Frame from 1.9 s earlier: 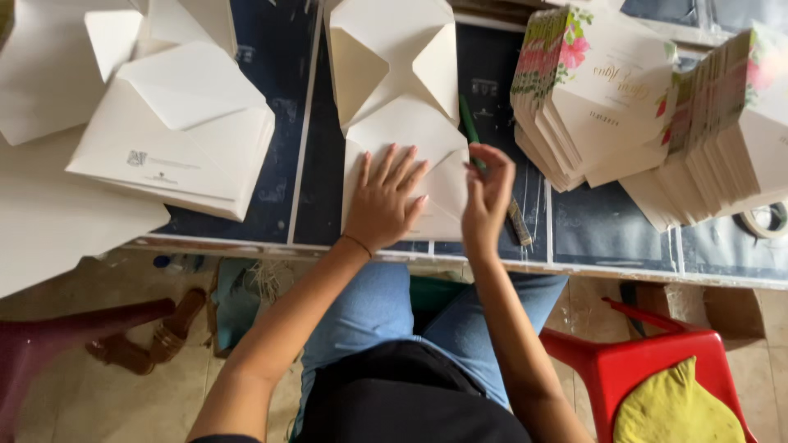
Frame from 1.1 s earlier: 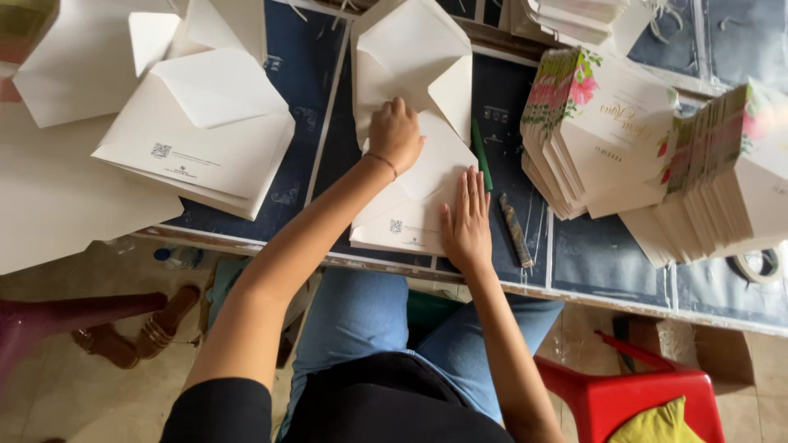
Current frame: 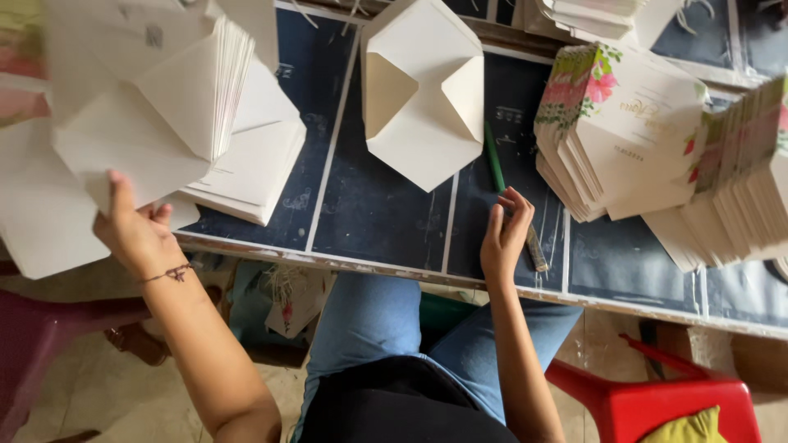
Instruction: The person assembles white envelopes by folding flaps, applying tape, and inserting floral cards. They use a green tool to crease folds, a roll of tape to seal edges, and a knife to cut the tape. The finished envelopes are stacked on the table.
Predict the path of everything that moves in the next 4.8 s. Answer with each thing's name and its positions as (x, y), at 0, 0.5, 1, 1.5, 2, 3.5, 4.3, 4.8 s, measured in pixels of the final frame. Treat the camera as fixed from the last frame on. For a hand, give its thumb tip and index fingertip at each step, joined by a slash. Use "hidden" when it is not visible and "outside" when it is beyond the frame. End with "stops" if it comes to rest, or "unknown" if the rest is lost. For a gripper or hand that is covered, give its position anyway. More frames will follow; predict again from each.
stack of folded white envelopes with QR code: (148, 92) (183, 131) (180, 125) stops
stack of open white envelope blanks: (424, 92) (424, 92) (415, 72) (412, 87) (409, 111) (416, 145) (413, 142) (412, 137)
green creasing tool: (494, 158) (502, 143) (455, 26) (464, 32) (465, 59) (457, 98) (457, 131) (464, 102)
left hand: (113, 176)/(121, 182) (272, 108)/(236, 73) (460, 121)/(449, 85) (456, 143)/(449, 100) (452, 187)/(443, 146) (456, 231)/(449, 190) stops
right hand: (502, 214)/(510, 198) (507, 167)/(520, 169) (469, 22)/(462, 48) (467, 35)/(472, 28) (469, 85)/(464, 61) (458, 118)/(458, 104) (460, 157)/(465, 148) (468, 130)/(475, 116)

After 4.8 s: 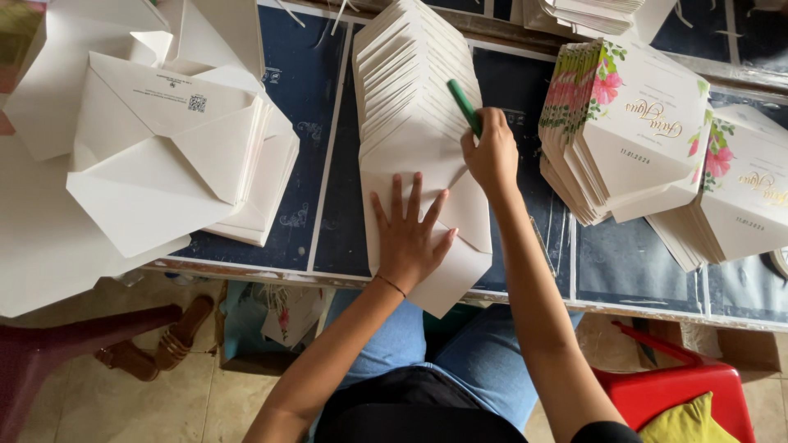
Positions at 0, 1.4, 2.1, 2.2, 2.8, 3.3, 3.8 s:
green creasing tool: (465, 107) (448, 71) (456, 94) (442, 95) (436, 82) (431, 73) (412, 73)
left hand: (457, 238)/(447, 198) (454, 244)/(448, 202) (455, 260)/(451, 219) (454, 259)/(451, 218) (454, 259)/(453, 218) (454, 258)/(453, 217) (454, 253)/(450, 211)
right hand: (468, 135)/(475, 120) (459, 82)/(463, 60) (468, 122)/(468, 108) (440, 115)/(449, 107) (440, 107)/(449, 101) (439, 97)/(444, 87) (447, 90)/(437, 95)

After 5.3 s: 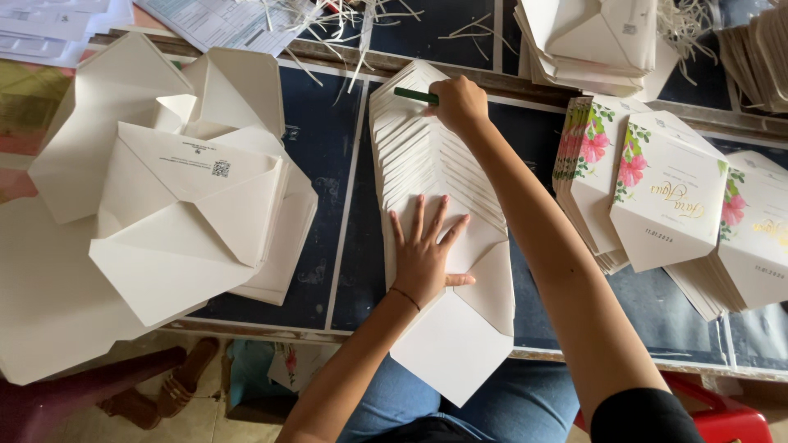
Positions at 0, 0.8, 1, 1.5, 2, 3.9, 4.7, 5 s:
green creasing tool: (419, 96) (459, 127) (458, 130) (501, 136) (552, 229) stops
thin roll of white tape: hidden hidden hidden outside outside (558, 260) (359, 208) (482, 257)
thin roll of white tape: hidden hidden hidden hidden hidden (596, 281) (392, 234) (510, 280)
thin scrap strip of white tape: hidden hidden hidden hidden hidden (580, 316) (386, 272) (461, 339)
left hand: (474, 290)/(470, 221) (476, 289)/(468, 224) (478, 290)/(475, 222) (478, 292)/(470, 225) (476, 287)/(469, 237) outside (394, 223)/(385, 200) (505, 301)/(494, 287)
right hand: (419, 117)/(425, 107) (453, 141)/(460, 126) (454, 142)/(463, 133) (480, 151)/(497, 122) outside (614, 310)/(570, 253) (560, 280)/(552, 268) (504, 287)/(499, 269)

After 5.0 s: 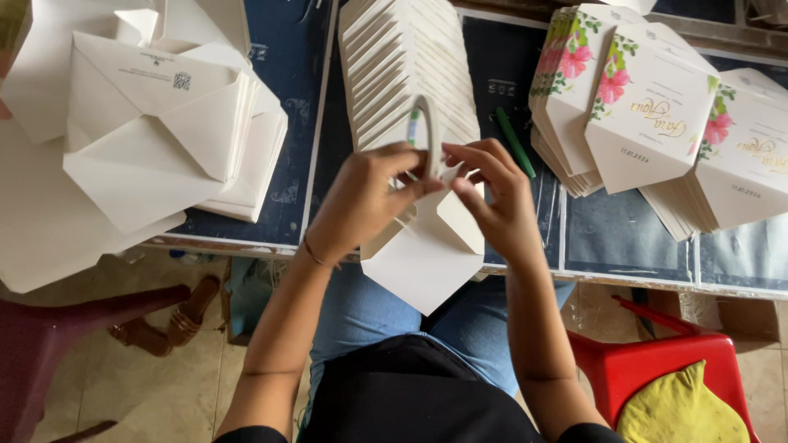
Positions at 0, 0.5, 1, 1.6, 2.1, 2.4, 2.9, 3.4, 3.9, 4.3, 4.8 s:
thin roll of white tape: (424, 141) (427, 147) (517, 150) (439, 201) (422, 212) (409, 168) (396, 121) (445, 171) (443, 181) (447, 179) (454, 177)
thin roll of white tape: (431, 141) (437, 145) (528, 150) (449, 202) (437, 212) (539, 201) (631, 233) stops
thin scrap strip of white tape: (406, 225) (385, 218) (238, 329) hidden hidden hidden hidden hidden hidden hidden hidden
left hand: (447, 187)/(440, 176) (394, 211)/(398, 191) (236, 335)/(232, 338) (442, 255)/(438, 239) (420, 249)/(413, 245) (373, 176)/(373, 173) (367, 146)/(362, 136) (426, 173)/(441, 157) (434, 197)/(447, 185) (437, 194)/(448, 189) (441, 191)/(446, 168)
right hand: (453, 179)/(451, 166) (444, 183)/(445, 177) (547, 178)/(534, 159) (438, 246)/(445, 235) (425, 251)/(434, 247) (568, 218)/(556, 213) (668, 239)/(705, 244) (460, 184)/(451, 167) (454, 205)/(457, 199) (454, 205)/(459, 202) (466, 198)/(466, 194)

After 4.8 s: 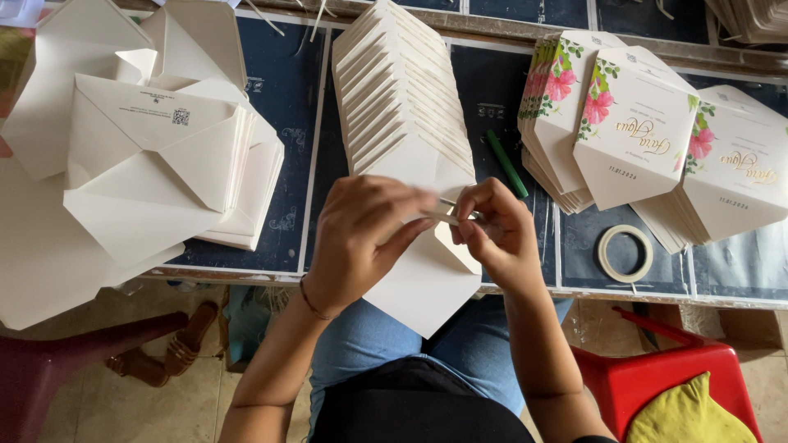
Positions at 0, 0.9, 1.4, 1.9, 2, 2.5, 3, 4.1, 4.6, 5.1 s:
thin roll of white tape: (446, 212) (462, 195) (515, 225) (501, 204) (501, 207) (512, 132) (452, 76) (473, 81) (487, 108) (478, 109)
left hand: (434, 225)/(438, 203) (430, 238)/(426, 222) (445, 220)/(455, 216) (449, 206)/(458, 190) (449, 207)/(454, 195) (387, 70)/(382, 44) (397, 41)/(396, 50) (411, 60)/(404, 56) (413, 58)/(404, 55) (431, 75)/(420, 51)
right hand: (459, 228)/(459, 224) (434, 244)/(450, 251) (517, 208)/(465, 173) (533, 214)/(477, 131) (496, 197)/(454, 147) (454, 94)/(461, 101) (404, 42)/(414, 57) (433, 51)/(446, 60) (454, 80)/(461, 92) (451, 82)/(460, 94)

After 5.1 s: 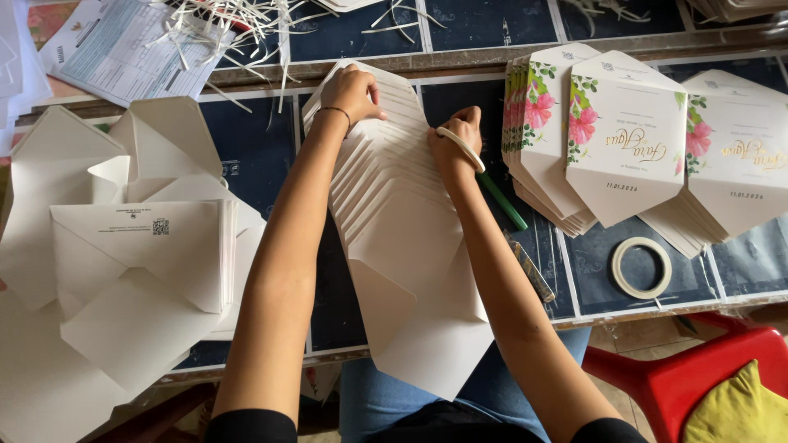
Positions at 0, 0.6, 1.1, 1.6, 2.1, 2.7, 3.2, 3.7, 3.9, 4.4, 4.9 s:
green creasing tool: (502, 202) (502, 202) (502, 202) (502, 202) (502, 202) (502, 202) (501, 216) (447, 151) (399, 118) (439, 194) (445, 217)
thin roll of white tape: (461, 149) (461, 152) (514, 146) (543, 215) (582, 311) (640, 264) (597, 260) stops
left hand: (405, 128)/(390, 109) (432, 125)/(437, 130) (441, 117)/(462, 112) (479, 184)/(464, 192) (516, 275)/(545, 290) (481, 310)/(455, 275) (463, 301)/(440, 262) (448, 289)/(434, 241) (450, 286)/(433, 243) (450, 302)/(436, 253) (453, 295)/(436, 262)
right hand: (428, 128)/(439, 138) (427, 132)/(433, 131) (466, 101)/(467, 103) (536, 173)/(530, 141) (685, 268)/(540, 238) (592, 263)/(602, 264) (513, 235)/(525, 217) (470, 165)/(472, 153) (417, 111)/(424, 127) (460, 217)/(461, 205) (461, 242)/(460, 226)

